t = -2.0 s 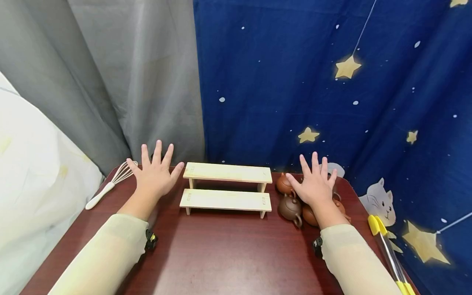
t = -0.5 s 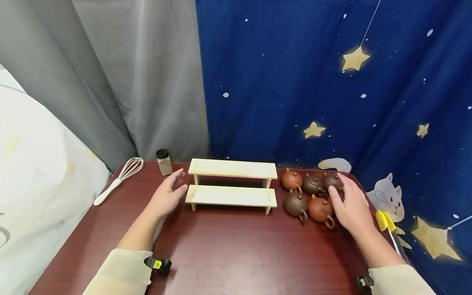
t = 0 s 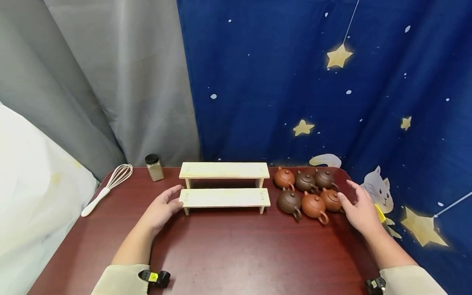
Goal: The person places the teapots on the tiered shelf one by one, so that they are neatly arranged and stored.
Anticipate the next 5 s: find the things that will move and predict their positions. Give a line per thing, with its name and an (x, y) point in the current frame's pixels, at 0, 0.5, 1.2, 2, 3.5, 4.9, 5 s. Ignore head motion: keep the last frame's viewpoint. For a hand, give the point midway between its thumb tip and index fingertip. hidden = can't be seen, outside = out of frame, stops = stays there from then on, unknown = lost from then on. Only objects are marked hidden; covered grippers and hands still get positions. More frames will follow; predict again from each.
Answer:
reddish-brown clay teapot: (332, 201) (332, 201) (332, 200) (298, 179) (209, 162) (201, 165) (201, 165)
right hand: (340, 187) (332, 197) (329, 200) (296, 179) (203, 161) (222, 170) (229, 173)

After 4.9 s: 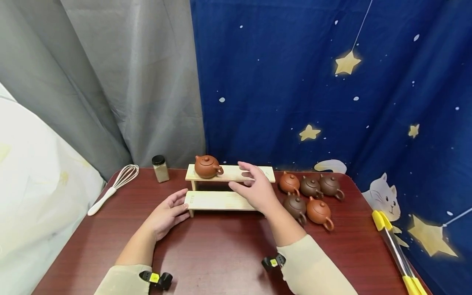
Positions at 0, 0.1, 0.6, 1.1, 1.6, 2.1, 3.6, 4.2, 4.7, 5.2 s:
reddish-brown clay teapot: (319, 211) (319, 211) (319, 211) (319, 211) (319, 211) (319, 211) (311, 199) (271, 188) (250, 173) (240, 167)
right hand: (229, 173) (236, 176) (274, 188) (307, 189) (320, 193) (315, 203) (305, 196) (265, 185) (243, 170) (232, 165)

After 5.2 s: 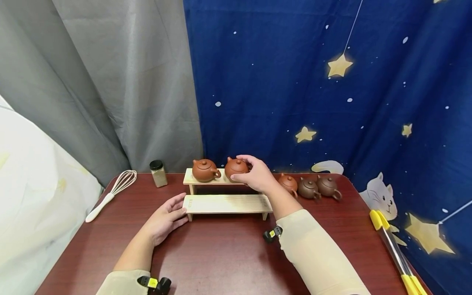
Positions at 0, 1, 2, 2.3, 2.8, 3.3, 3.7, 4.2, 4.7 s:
dark brown clay teapot: (291, 209) (291, 209) (291, 209) (291, 209) (292, 207) (292, 208) (292, 207) (289, 198) (272, 176)
right hand: (229, 167) (234, 169) (282, 195) (288, 197) (289, 202) (289, 206) (289, 205) (285, 194) (267, 174)

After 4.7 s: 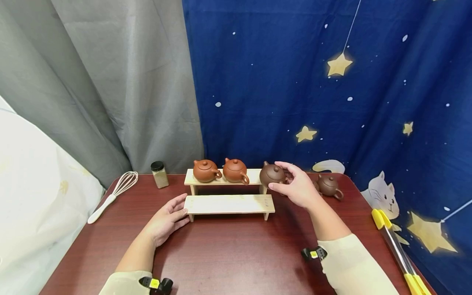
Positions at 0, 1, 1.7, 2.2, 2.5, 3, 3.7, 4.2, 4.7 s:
dark brown clay teapot: (272, 175) (260, 169) stops
right hand: (268, 174) (256, 166) (268, 170) (301, 178) (320, 178) (329, 178) (324, 183) (330, 180) (320, 186)

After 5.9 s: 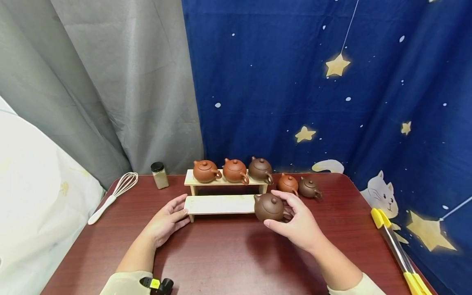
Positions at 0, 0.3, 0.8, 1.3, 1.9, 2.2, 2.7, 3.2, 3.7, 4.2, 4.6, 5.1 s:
dark brown clay teapot: (269, 208) (249, 212) (221, 206) (208, 200) stops
right hand: (264, 207) (242, 211) (213, 205) (200, 198) (200, 197) (217, 196) (262, 198) (294, 191) (306, 182) (306, 180) (304, 184) (304, 184)

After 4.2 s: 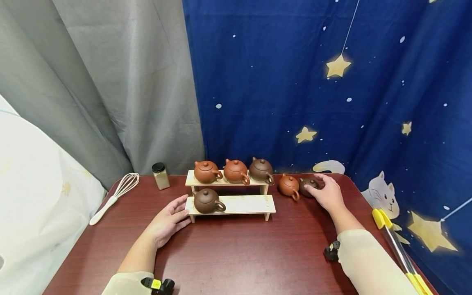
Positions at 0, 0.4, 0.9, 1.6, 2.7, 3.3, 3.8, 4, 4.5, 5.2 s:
dark brown clay teapot: (309, 187) (310, 186) (310, 186) (315, 191) (278, 204) (249, 204) (238, 201) (235, 200) stops
right hand: (307, 181) (305, 184) (305, 185) (310, 188) (272, 203) (243, 203) (231, 199) (228, 198) (231, 198) (271, 198)

